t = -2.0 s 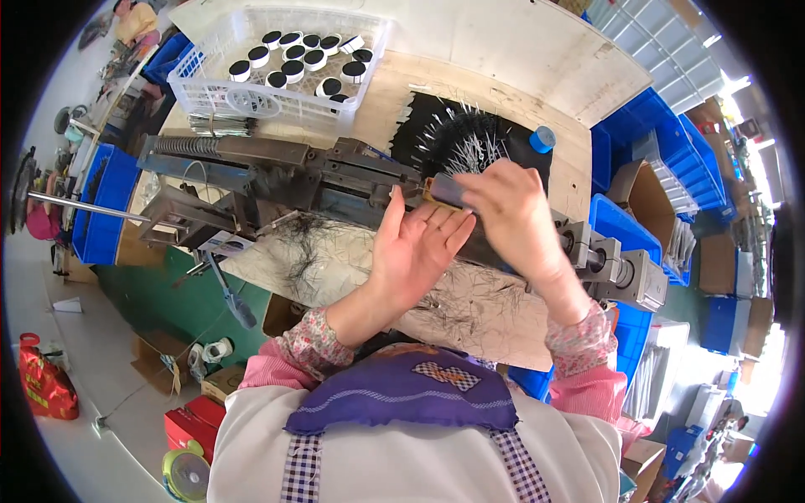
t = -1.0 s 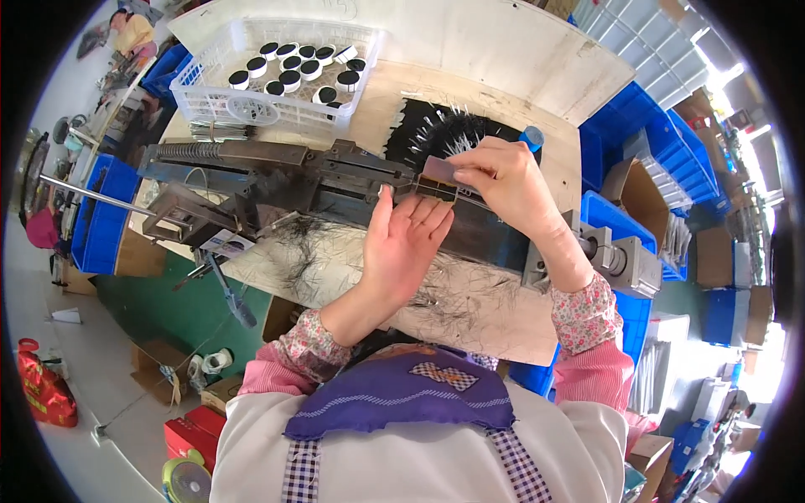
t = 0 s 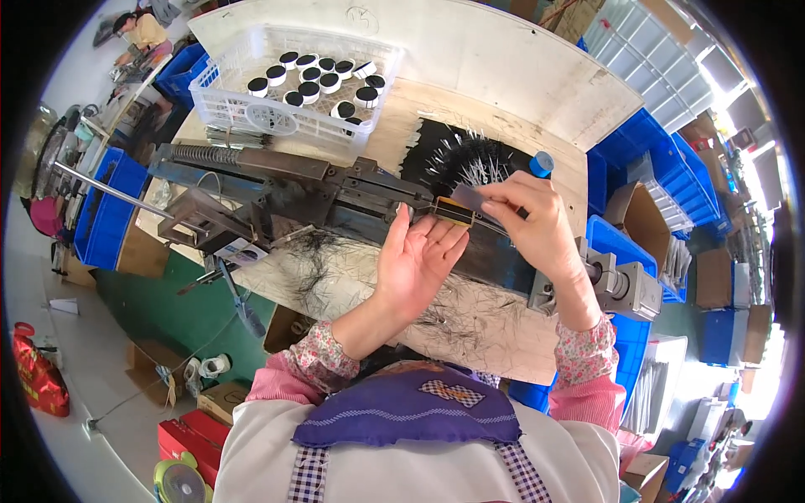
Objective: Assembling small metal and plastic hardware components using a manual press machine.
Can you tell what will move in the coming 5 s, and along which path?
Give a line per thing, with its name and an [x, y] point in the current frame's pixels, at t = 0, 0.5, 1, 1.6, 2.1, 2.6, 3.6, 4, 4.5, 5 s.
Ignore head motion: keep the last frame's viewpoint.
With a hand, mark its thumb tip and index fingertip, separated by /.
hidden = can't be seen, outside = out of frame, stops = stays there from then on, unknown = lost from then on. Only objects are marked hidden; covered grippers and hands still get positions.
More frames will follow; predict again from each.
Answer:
flat gray tamping block: [469, 197] [436, 263] [431, 257] [436, 257] [447, 271] hidden hidden hidden hidden [499, 302]
left hand: [398, 203]/[454, 206] [397, 216]/[446, 220] [401, 211]/[446, 216] [405, 206]/[435, 221] [404, 212]/[436, 229] [412, 211]/[436, 226] [402, 212]/[444, 226] [393, 209]/[447, 215] [405, 209]/[438, 224] [394, 198]/[442, 214]
right hand: [491, 203]/[487, 193] [451, 265]/[452, 249] [444, 267]/[444, 252] [446, 265]/[445, 247] [458, 274]/[455, 260] [492, 377]/[498, 357] [475, 353]/[476, 332] [469, 370]/[471, 353] [529, 378]/[526, 361] [494, 317]/[477, 298]

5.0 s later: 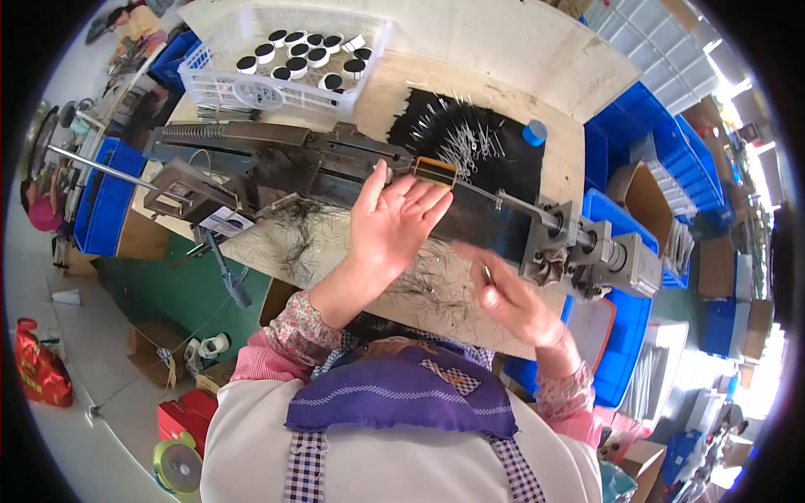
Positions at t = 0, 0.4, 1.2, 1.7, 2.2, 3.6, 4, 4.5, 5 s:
flat gray tamping block: [484, 273] [455, 173] [450, 199] [443, 314] hidden hidden [445, 297] [451, 285] [454, 272]
yellow bristle holder: [435, 171] [436, 181] [437, 197] [472, 201] stops
left hand: [376, 167]/[424, 181] [385, 175]/[432, 180] [412, 186]/[432, 195] [363, 289]/[366, 250] [287, 320]/[285, 313] [261, 324]/[257, 322] [240, 380]/[236, 380] [273, 317]/[275, 319] [236, 288]/[211, 276]
right hand: [478, 288]/[462, 268] [473, 200]/[472, 167] [466, 207]/[465, 189] [435, 317]/[439, 304] [418, 306]/[425, 297] [422, 296]/[424, 287] [432, 296]/[435, 291] [446, 282]/[448, 275] [446, 273]/[449, 266]

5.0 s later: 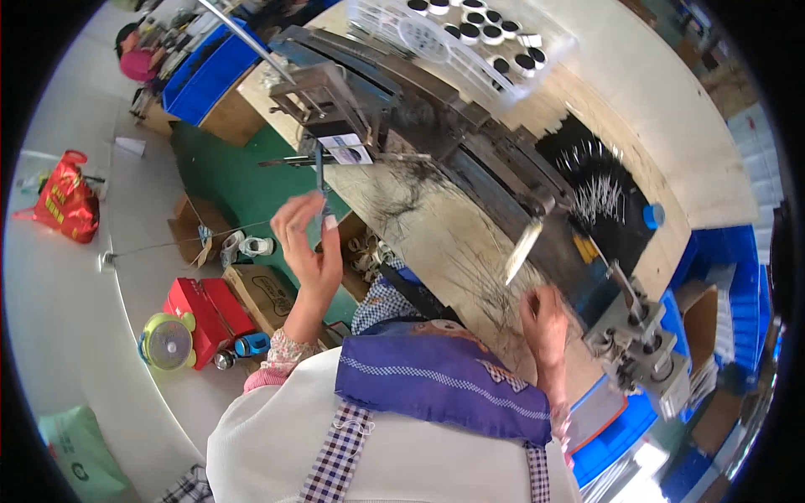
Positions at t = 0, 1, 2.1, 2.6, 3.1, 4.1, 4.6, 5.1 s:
flat gray tamping block: [533, 304] [588, 336] [562, 329] [558, 321] [548, 320] [543, 313] [543, 318] [539, 336]
blue-handled feed lever: [323, 201] [313, 217] stops
thin metal wire pin: hidden [553, 318] [539, 317] [536, 312] [524, 318] [522, 309] [524, 308] [521, 326]
left hand: [332, 218]/[312, 195] [535, 332]/[561, 306] [525, 331]/[514, 347] [524, 321]/[516, 335] [512, 323]/[504, 342] [509, 315]/[503, 340] [510, 314]/[504, 337] [507, 334]/[500, 349]
right hand: [526, 301]/[533, 296] [577, 316]/[579, 321] [536, 318]/[546, 307] [537, 302]/[541, 300] [527, 308]/[516, 316] [517, 305]/[515, 301] [521, 308]/[516, 299] [520, 326]/[519, 317]

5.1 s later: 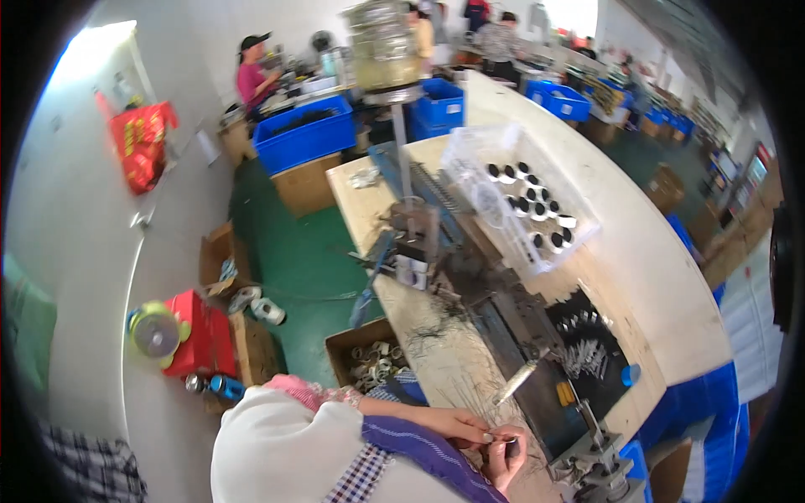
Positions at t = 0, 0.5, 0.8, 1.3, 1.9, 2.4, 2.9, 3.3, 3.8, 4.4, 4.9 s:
flat gray tamping block: [512, 449] [496, 449] [509, 457] [531, 435] [555, 407] [622, 378] [590, 367] [562, 357] [558, 353] hidden hidden
yellow bristle holder: [566, 394] [566, 394] [566, 394] [566, 394] [566, 394] [566, 394] [566, 394] [565, 390] [564, 385] [562, 379] [546, 397]
white-handled clamp lever: [516, 382] [516, 382] [516, 382] [516, 382] [493, 321] [485, 322] [485, 322] [485, 322] [488, 318] [513, 368] [513, 368]
thin metal wire pin: [498, 439] [480, 443] [489, 449] [483, 381] [444, 332] [510, 342] [562, 348] [544, 340] [541, 339] [557, 363] [557, 363]
left hand: [485, 443]/[475, 456] [475, 443]/[468, 453] [487, 445]/[480, 461] [480, 387]/[483, 386] [463, 305]/[470, 309] [544, 402]/[539, 405] [547, 333]/[553, 337] [489, 363]/[491, 376] [497, 314]/[513, 348] [423, 281]/[426, 304] [498, 349]/[497, 365]
right hand: [498, 438]/[498, 433] [482, 443]/[480, 437] [497, 442]/[494, 436] [579, 411]/[582, 402] [559, 405]/[564, 400] [604, 375]/[608, 378] [565, 372]/[572, 360] [551, 352]/[553, 345] [549, 349]/[550, 344] [556, 394]/[567, 385] [549, 399]/[558, 395]

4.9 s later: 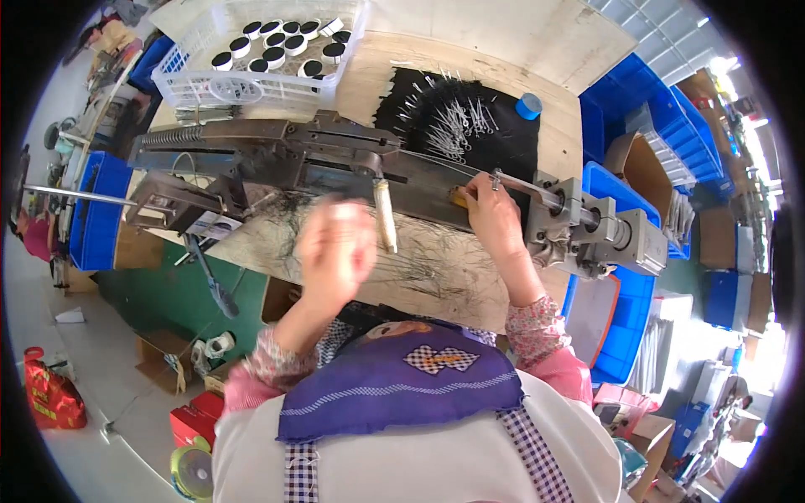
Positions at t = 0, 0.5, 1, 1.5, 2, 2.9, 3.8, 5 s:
flat gray tamping block: hidden hidden hidden hidden [443, 140] [436, 148] [534, 90] [418, 164]
yellow bristle holder: [460, 199] [473, 266] [431, 153] [427, 156] [429, 161] [433, 161] [432, 162] [423, 157]
thin metal wire pin: [440, 163] [457, 166] [413, 151] [469, 170] stops
left hand: [346, 207]/[364, 223] [438, 160]/[446, 182] [435, 162]/[446, 180] [393, 140]/[455, 151] [374, 159]/[437, 158] [383, 151]/[439, 151] [374, 157]/[429, 155] [373, 156]/[427, 157]
right hand: [467, 195]/[474, 184] [494, 252]/[488, 244] [452, 153]/[444, 153] [470, 137]/[469, 121] [463, 143]/[452, 134] [459, 151]/[452, 147] [527, 107]/[526, 100] [451, 156]/[446, 152]

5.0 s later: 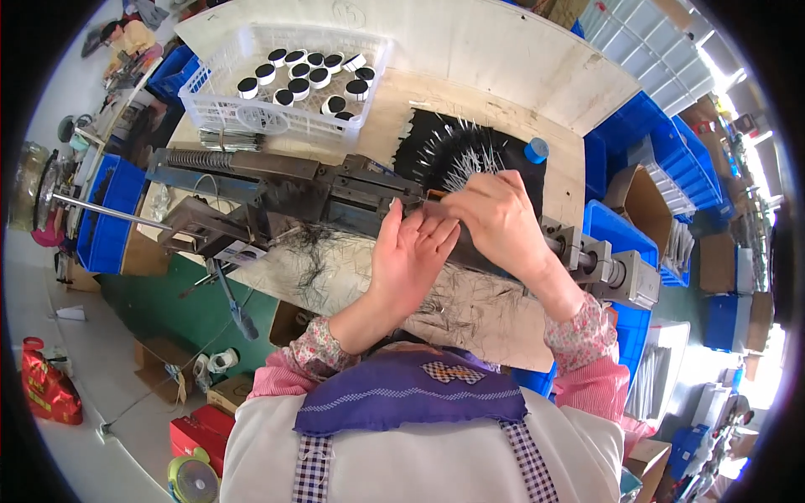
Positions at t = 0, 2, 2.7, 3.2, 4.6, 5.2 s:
flat gray tamping block: [436, 210] [482, 311] [606, 298] [482, 308] [492, 230] [453, 199]
yellow bristle holder: [436, 197] [417, 286] stops
blue-handled feed lever: [243, 321] [243, 321] [198, 320] [250, 327] stops
thin metal wire pin: hidden hidden [523, 297] [442, 300] hidden [421, 195]
left hand: [395, 200]/[444, 202] [325, 412]/[325, 408] [212, 318]/[180, 312] [418, 318]/[420, 323] [467, 234]/[457, 233] [387, 250]/[409, 262]
right hand: [466, 203]/[462, 199] [466, 310]/[473, 306] [585, 280]/[584, 277] [474, 293]/[473, 282] [496, 232]/[500, 225] [436, 203]/[437, 193]

